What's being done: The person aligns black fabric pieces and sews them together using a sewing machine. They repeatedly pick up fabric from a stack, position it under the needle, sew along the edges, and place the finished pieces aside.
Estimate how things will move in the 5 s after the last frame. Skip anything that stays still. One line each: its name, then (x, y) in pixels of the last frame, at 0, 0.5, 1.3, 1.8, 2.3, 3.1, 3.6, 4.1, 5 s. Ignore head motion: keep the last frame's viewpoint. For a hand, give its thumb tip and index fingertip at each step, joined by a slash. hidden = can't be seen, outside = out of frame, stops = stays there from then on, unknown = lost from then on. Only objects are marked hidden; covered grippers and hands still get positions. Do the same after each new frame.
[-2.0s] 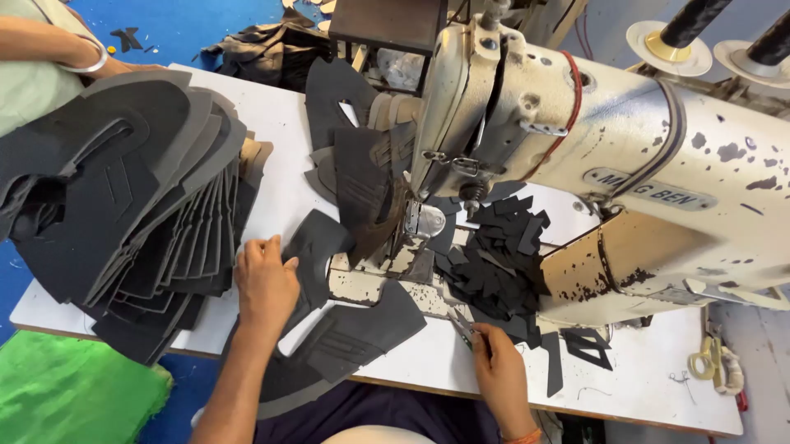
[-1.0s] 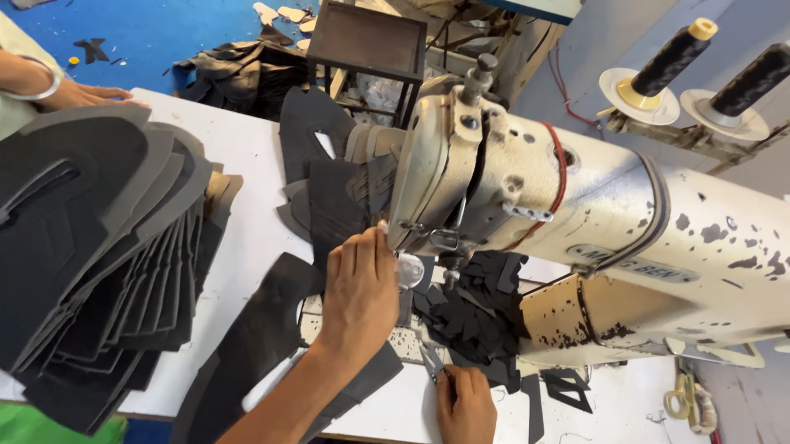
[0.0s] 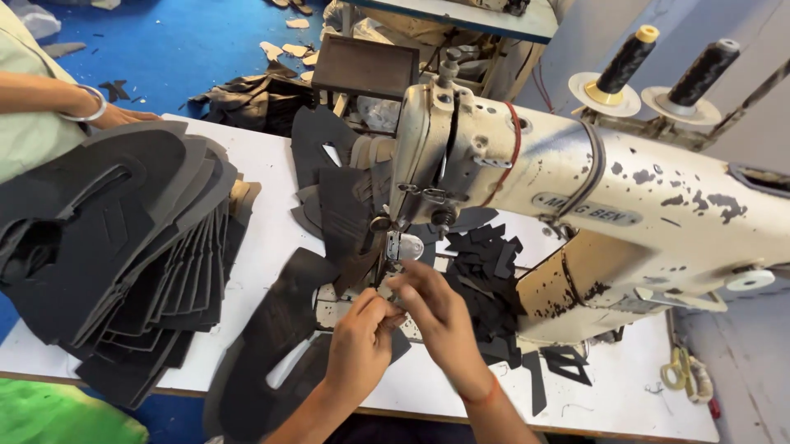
green-handled thread snips: hidden hidden (457, 344) (400, 398) (424, 369) (452, 352) (440, 348) (439, 352) (438, 359)
left hand: (399, 317)/(393, 319) (397, 306)/(395, 295) (406, 379)/(398, 379) (397, 332)/(391, 327) (403, 350)/(403, 341) unknown
right hand: (407, 286)/(405, 263) (417, 317)/(407, 322) (459, 356)/(464, 342) (420, 384)/(392, 400) (439, 346)/(410, 370) (441, 353)/(454, 350) (433, 354)/(446, 348) (439, 363)/(451, 355) (433, 362)/(443, 353)

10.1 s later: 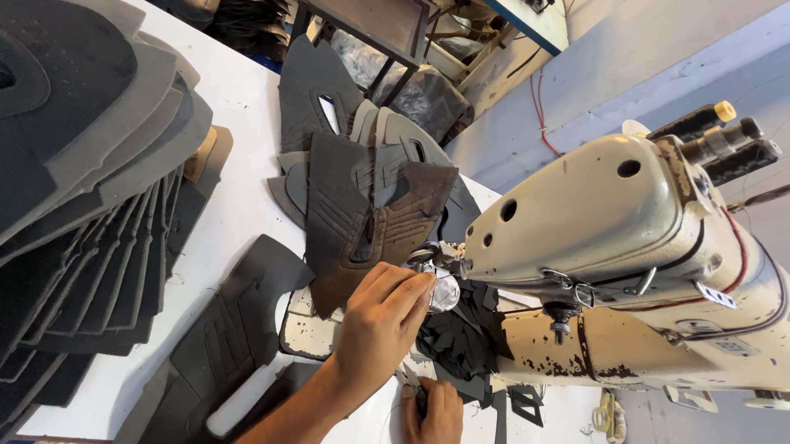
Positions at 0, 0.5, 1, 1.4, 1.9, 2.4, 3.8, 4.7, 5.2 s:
black fabric shoe upper: (232, 347) (232, 347) (232, 347) (232, 347) (232, 347) (232, 347) (283, 363) (295, 376) (379, 427)
left hand: (431, 292)/(430, 276) (432, 292)/(433, 277) (433, 291)/(435, 274) (437, 290)/(432, 270) (435, 288)/(444, 266) (385, 345)/(378, 314) (272, 304)/(248, 289) (269, 321)/(221, 295) (411, 417)/(401, 397)
right hand: (408, 390)/(421, 381) (457, 311)/(465, 298) (447, 284)/(451, 285) (573, 315)/(573, 316) (441, 384)/(440, 387) (414, 398)/(421, 378) (385, 421)/(388, 408) (391, 433)/(391, 418) (404, 433)/(422, 393)

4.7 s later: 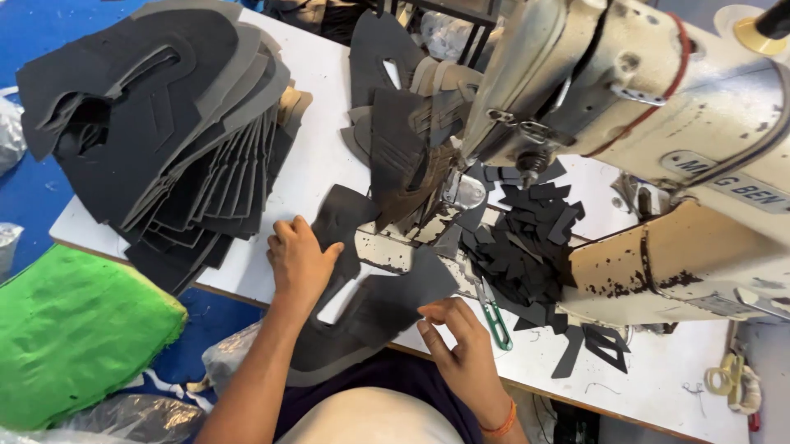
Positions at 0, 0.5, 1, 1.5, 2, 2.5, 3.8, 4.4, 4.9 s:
black fabric shoe upper: (358, 296) (407, 315) (427, 307) (386, 263) (390, 252) (390, 247) (393, 226) (395, 225) (376, 188)
left hand: (334, 246)/(299, 222) (415, 285)/(411, 274) (438, 205)/(451, 193) (410, 174)/(399, 191) (427, 186)/(428, 184) (429, 180)/(430, 178) (436, 171)/(434, 173) (448, 148)/(443, 125) (431, 189)/(427, 201)
right hand: (421, 326)/(421, 314) (434, 329)/(450, 296) (482, 280)/(493, 263) (442, 209)/(454, 202) (442, 208)/(452, 189) (437, 224)/(458, 193) (451, 210)/(446, 205) (452, 205)/(453, 195) (444, 212)/(453, 197)

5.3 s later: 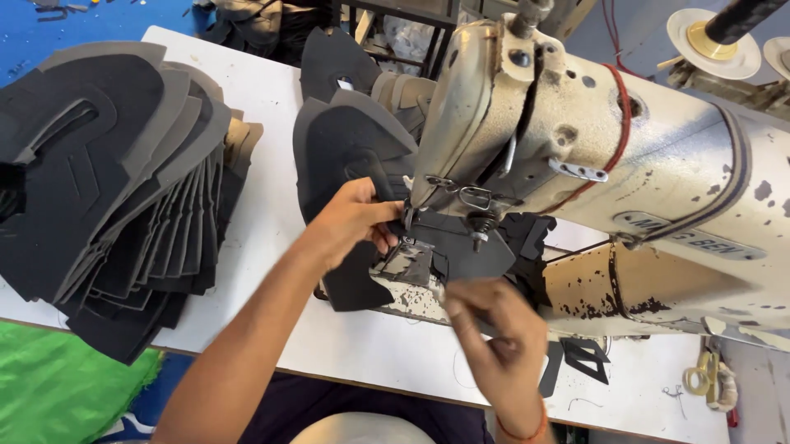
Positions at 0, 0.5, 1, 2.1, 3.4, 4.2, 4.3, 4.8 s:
black fabric shoe upper: (364, 173) (358, 173) (352, 164) (378, 164) (350, 148) (350, 148) (350, 148) (366, 172)
bunch of stitched shoe uppers: (364, 84) (364, 84) (364, 84) (364, 84) (359, 73) (342, 50) (346, 46) hidden
left hand: (404, 204)/(403, 213) (397, 198)/(388, 211) (399, 194)/(387, 208) (344, 212)/(342, 198) (378, 228)/(355, 194) (376, 169)/(379, 152) (378, 171)/(378, 155) (366, 233)/(376, 235)
right hand: (443, 299)/(445, 281) (452, 258)/(429, 224) (673, 319)/(709, 327) (424, 355)/(426, 350) (405, 364)/(409, 357) (404, 371)/(409, 366) (405, 369)/(411, 365) (400, 368)/(404, 363)

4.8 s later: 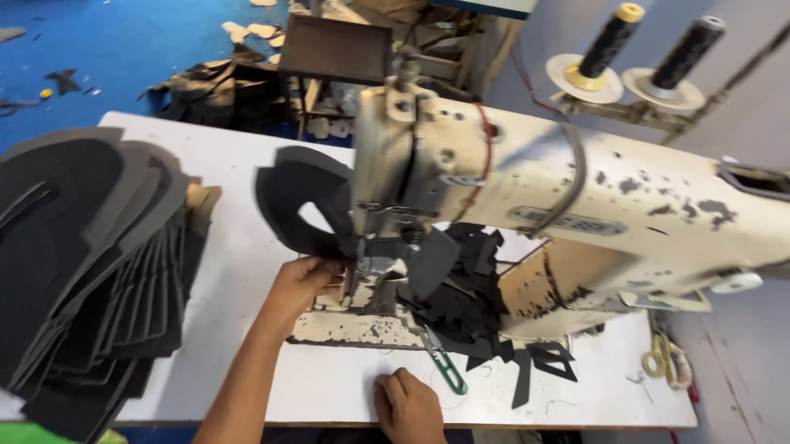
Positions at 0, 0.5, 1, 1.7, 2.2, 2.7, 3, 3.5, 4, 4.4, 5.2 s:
black fabric shoe upper: (321, 210) (318, 200) (311, 234) stops
black fabric shoe upper: (49, 222) (49, 222) (49, 222) (289, 281) (360, 350) (321, 355) (311, 378) (337, 381) (343, 375) (374, 361) (387, 392)
small black fabric patch: hidden hidden hidden hidden hidden hidden (447, 300) (497, 307) (506, 317) (385, 419) hidden
left hand: (330, 267)/(340, 269) (297, 229)/(290, 212) (212, 251)/(207, 246) (318, 372)/(327, 309) (306, 420)/(296, 417) (271, 411)/(274, 398) (289, 411)/(284, 396) (306, 401)/(307, 388) (310, 399)/(311, 388) (337, 384)/(339, 368) (363, 419)/(364, 392)
right hand: (377, 391)/(379, 384) (382, 388)/(384, 382) (392, 383)/(394, 379) (381, 373)/(385, 341) (392, 371)/(392, 345) (382, 398)/(379, 384) (457, 316)/(458, 294) (481, 305)/(487, 294) (500, 313)/(505, 309) (376, 420)/(382, 414) (380, 409)/(380, 384)

